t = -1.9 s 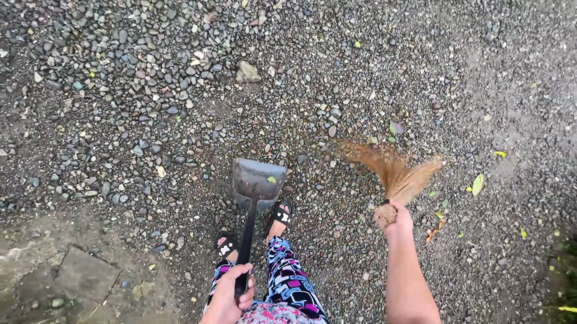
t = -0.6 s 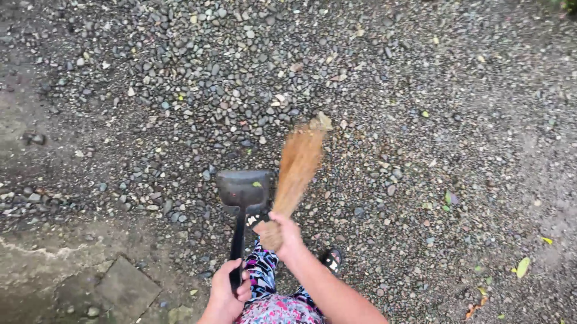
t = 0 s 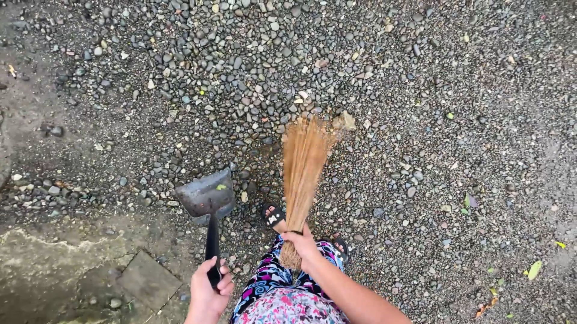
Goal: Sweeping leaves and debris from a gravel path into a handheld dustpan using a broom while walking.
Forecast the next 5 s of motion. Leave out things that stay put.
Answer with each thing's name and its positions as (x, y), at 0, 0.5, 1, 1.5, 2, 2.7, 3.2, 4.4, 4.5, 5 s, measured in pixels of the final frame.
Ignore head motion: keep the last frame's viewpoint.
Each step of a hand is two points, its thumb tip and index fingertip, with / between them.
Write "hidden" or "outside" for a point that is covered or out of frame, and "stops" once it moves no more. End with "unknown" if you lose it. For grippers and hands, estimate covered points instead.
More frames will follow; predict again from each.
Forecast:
left hand: (216, 260)/(221, 262) (232, 257)/(241, 259) (242, 232)/(247, 236) (250, 184)/(260, 189) (287, 127)/(292, 132) (317, 31)/(315, 37) outside outside outside outside
right hand: (282, 237)/(294, 219) (306, 223)/(306, 223) (350, 181)/(364, 178) (330, 97)/(330, 105) (369, 75)/(366, 83) (421, 73)/(415, 82) outside outside outside outside

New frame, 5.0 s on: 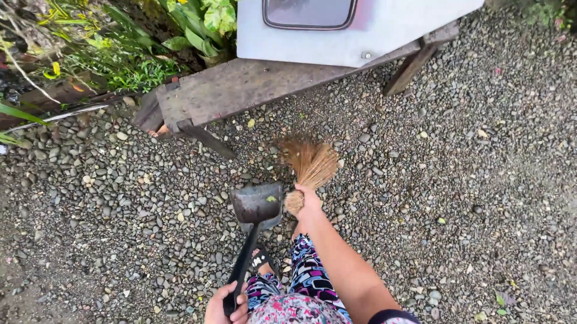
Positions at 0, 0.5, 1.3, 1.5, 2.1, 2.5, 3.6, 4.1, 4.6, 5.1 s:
left hand: (236, 281)/(245, 285) (260, 255)/(260, 263) (275, 208)/(276, 214) (279, 181)/(276, 189) (300, 132)/(298, 136) (361, 140)/(357, 146) (459, 154)/(456, 160) (480, 154)/(476, 161) (491, 124)/(487, 127) (509, 75)/(506, 75)
right hand: (294, 186)/(297, 190) (379, 199)/(377, 200) (389, 199)/(389, 202) (350, 160)/(349, 165) (410, 147)/(408, 153) (437, 164)/(431, 169) (532, 221)/(524, 223) (530, 260)/(512, 259) (542, 182)/(529, 187) outside/(568, 145)

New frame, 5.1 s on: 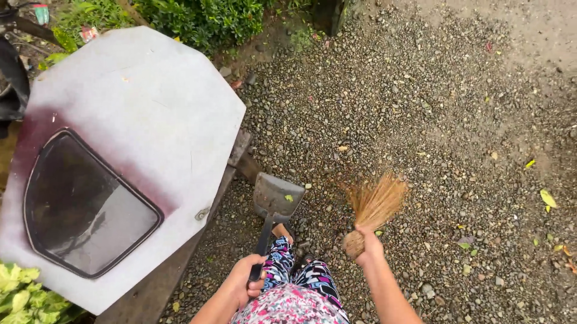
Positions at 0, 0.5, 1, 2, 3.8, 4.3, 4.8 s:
left hand: (264, 259)/(260, 268) (254, 241)/(257, 242) (253, 226)/(257, 227) unknown
right hand: (356, 227)/(359, 230) (341, 203)/(348, 208) (356, 196)/(358, 203) (255, 51)/(256, 65) (212, 37)/(227, 49) (261, 31)/(264, 42) (333, 37)/(334, 45)

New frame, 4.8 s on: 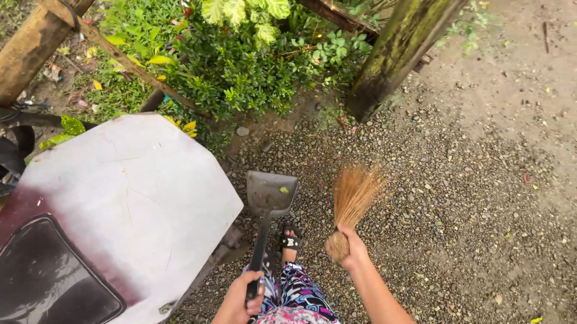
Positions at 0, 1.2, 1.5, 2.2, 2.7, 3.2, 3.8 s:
left hand: (261, 272)/(260, 278) (244, 192)/(240, 202) (234, 197)/(233, 208) (247, 186)/(243, 193) (273, 178)/(275, 184) (294, 162)/(296, 168) (303, 156)/(304, 162)
right hand: (341, 224)/(341, 227) (285, 127)/(280, 135) (259, 104)/(255, 111) (266, 123)/(264, 128) (318, 99)/(317, 105) (352, 91)/(346, 98) (395, 121)/(390, 128)

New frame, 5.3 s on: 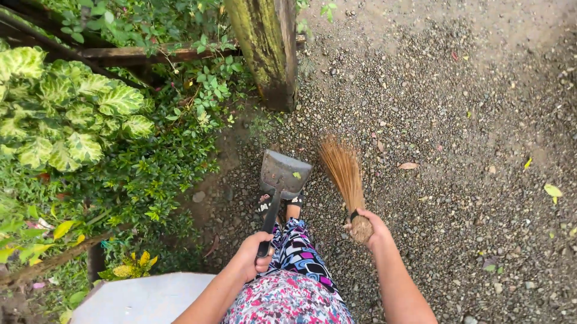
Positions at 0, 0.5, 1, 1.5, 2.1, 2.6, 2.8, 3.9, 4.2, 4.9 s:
left hand: (271, 237)/(269, 242) (264, 235)/(262, 242) (246, 230)/(246, 240) (261, 226)/(260, 230) (313, 211)/(312, 221) (359, 198)/(358, 204) (377, 194)/(376, 201) (414, 187)/(411, 192) (424, 188)/(417, 192) (428, 193)/(423, 201)
right hand: (356, 210)/(355, 213) (326, 202)/(326, 203) (337, 213)/(338, 215) (301, 192)/(304, 190) (369, 184)/(369, 183) (431, 203)/(438, 203) (443, 211)/(435, 215) (476, 240)/(465, 243) (465, 267)/(460, 270) unknown

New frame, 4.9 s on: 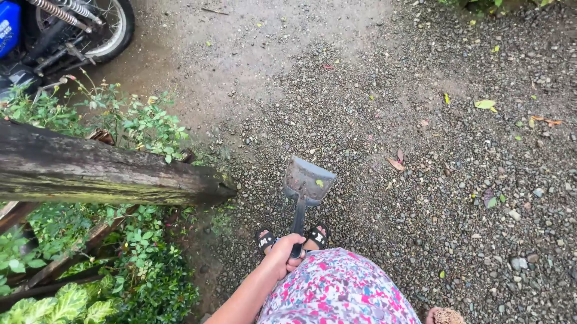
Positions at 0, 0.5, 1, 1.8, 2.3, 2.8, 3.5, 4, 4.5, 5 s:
left hand: (302, 239)/(301, 249) (301, 243)/(303, 248) (297, 238)/(298, 247) (249, 211)/(248, 218) (216, 186)/(213, 196) (216, 170)/(215, 177) (207, 178)/(207, 183) (215, 167)/(216, 172) (239, 154)/(242, 161) (284, 151)/(281, 156)

